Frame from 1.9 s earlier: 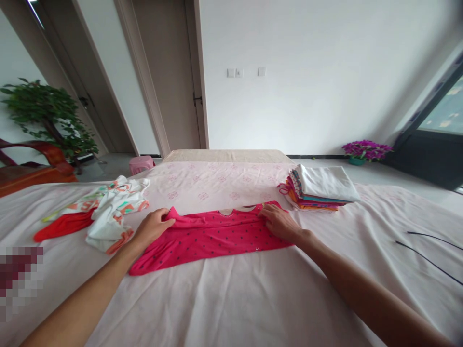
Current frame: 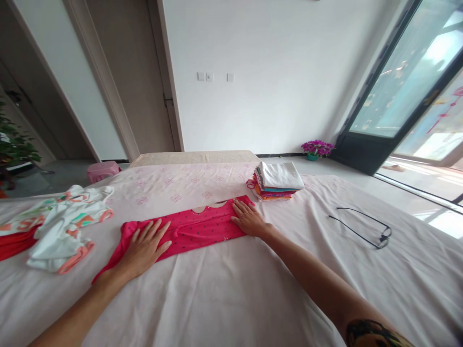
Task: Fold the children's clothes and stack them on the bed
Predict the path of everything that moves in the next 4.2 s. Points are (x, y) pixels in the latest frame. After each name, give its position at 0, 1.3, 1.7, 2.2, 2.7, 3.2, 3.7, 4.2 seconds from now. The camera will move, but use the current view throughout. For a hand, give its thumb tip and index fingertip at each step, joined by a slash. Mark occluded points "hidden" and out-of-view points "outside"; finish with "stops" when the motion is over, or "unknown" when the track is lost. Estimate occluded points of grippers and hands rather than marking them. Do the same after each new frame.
bright pink child's shirt: (194, 229) (196, 229) (194, 230) (191, 230) (182, 233) (169, 236) (168, 230) (171, 233)
left hand: (169, 243)/(169, 224) (162, 226)/(166, 223) (153, 230)/(147, 218) (163, 246)/(165, 228) (159, 244)/(164, 230) (157, 245)/(164, 233) (164, 249)/(172, 234) (158, 247)/(169, 240)
right hand: (232, 219)/(232, 206) (238, 200)/(235, 192) (238, 209)/(238, 201) (243, 207)/(250, 203) unknown

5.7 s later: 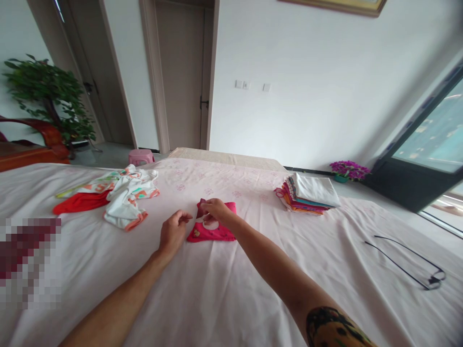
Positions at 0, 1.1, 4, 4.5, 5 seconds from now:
bright pink child's shirt: (212, 226) (213, 222) (327, 189) (324, 188) (323, 188)
left hand: (182, 222)/(190, 218) (183, 211)/(183, 203) unknown
right hand: (203, 206)/(203, 205) (235, 211)/(239, 208) (307, 188)/(304, 183) (306, 189)/(300, 187) unknown

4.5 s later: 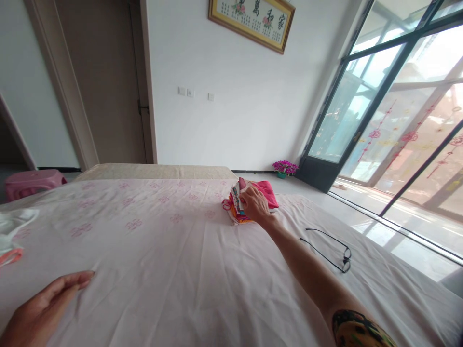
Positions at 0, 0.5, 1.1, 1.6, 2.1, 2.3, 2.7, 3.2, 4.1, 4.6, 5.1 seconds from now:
white lettered tank top with orange trim: (10, 236) (10, 236) outside outside (134, 314) outside (115, 323) (163, 296) (162, 300) (144, 295) (115, 200)

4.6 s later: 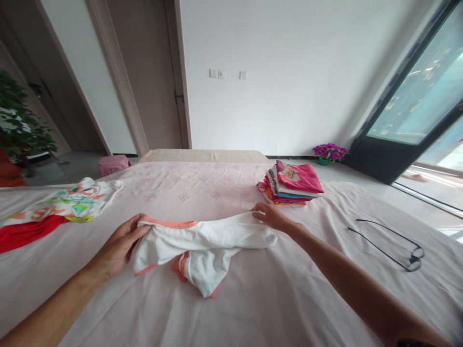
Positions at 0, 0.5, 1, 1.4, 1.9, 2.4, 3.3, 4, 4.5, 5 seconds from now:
white lettered tank top with orange trim: (204, 247) (177, 175) (189, 219) (186, 229) (190, 233) (188, 231) (188, 230) (183, 234) (184, 233) (191, 230)
left hand: (152, 226)/(147, 225) (119, 136)/(108, 126) (125, 268)/(136, 268) (151, 236)/(157, 239) (158, 195)/(154, 195) (170, 196)/(170, 192) (179, 239)/(178, 222) (94, 302)/(117, 294) (104, 275)/(119, 273) (136, 249)/(149, 242)
right hand: (255, 214)/(255, 213) (250, 150)/(249, 149) (252, 228)/(245, 230) (252, 217)/(241, 216) (203, 203)/(209, 192) (208, 199)/(213, 188) (202, 231)/(206, 214) (252, 257)/(243, 254) (251, 252)/(240, 250) (253, 251)/(241, 250)

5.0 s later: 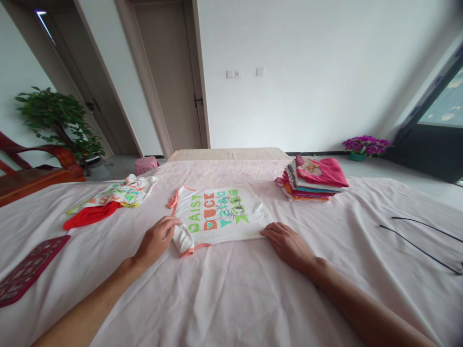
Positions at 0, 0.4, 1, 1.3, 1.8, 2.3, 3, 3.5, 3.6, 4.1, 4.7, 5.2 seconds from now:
white lettered tank top with orange trim: (216, 215) (215, 215) (215, 206) (216, 203) (215, 203) (215, 209) (214, 212) (211, 215) (211, 215) (211, 214) (211, 214) (216, 214)
left hand: (175, 227)/(183, 222) (172, 253)/(186, 238) (181, 216)/(183, 215) (183, 208)/(183, 208) (182, 220)/(190, 217) (194, 227)/(200, 216) (185, 197)/(185, 193) (181, 189)/(179, 190) (182, 188)/(179, 189) (187, 194)/(187, 193) (187, 195)/(187, 195) (185, 198)/(186, 195)
right hand: (272, 237)/(260, 236) (271, 237)/(263, 236) (263, 205)/(261, 208) (254, 195)/(252, 195) (260, 212)/(251, 211) (246, 220)/(238, 208) (237, 198)/(240, 189) (226, 199)/(228, 189) (226, 199)/(228, 189) (226, 199)/(228, 189) (229, 195)/(229, 189) (250, 191)/(247, 190)

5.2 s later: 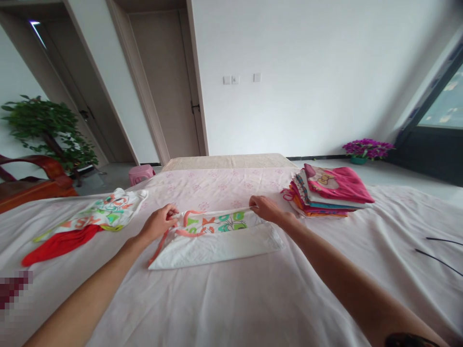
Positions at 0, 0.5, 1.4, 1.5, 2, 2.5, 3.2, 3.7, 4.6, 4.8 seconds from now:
white lettered tank top with orange trim: (214, 237) (215, 241) (213, 242) (213, 242) (212, 245) (214, 243) (224, 242) (223, 241) (204, 247) (203, 249)
left hand: (176, 219)/(178, 214) (170, 234)/(175, 233) (170, 245)/(168, 248) (169, 247)/(166, 249) (166, 241)/(169, 233) (166, 242)/(177, 240) (192, 238)/(194, 234) (198, 247)/(202, 240) (196, 252)/(203, 237) (194, 251)/(202, 240)
right hand: (254, 207)/(250, 206) (267, 220)/(254, 218) (249, 230)/(252, 228) (248, 230)/(253, 229) (251, 223)/(252, 220) (260, 220)/(252, 222) (270, 210)/(270, 210) (257, 220)/(265, 218) (213, 221)/(215, 218) (205, 220)/(208, 225)

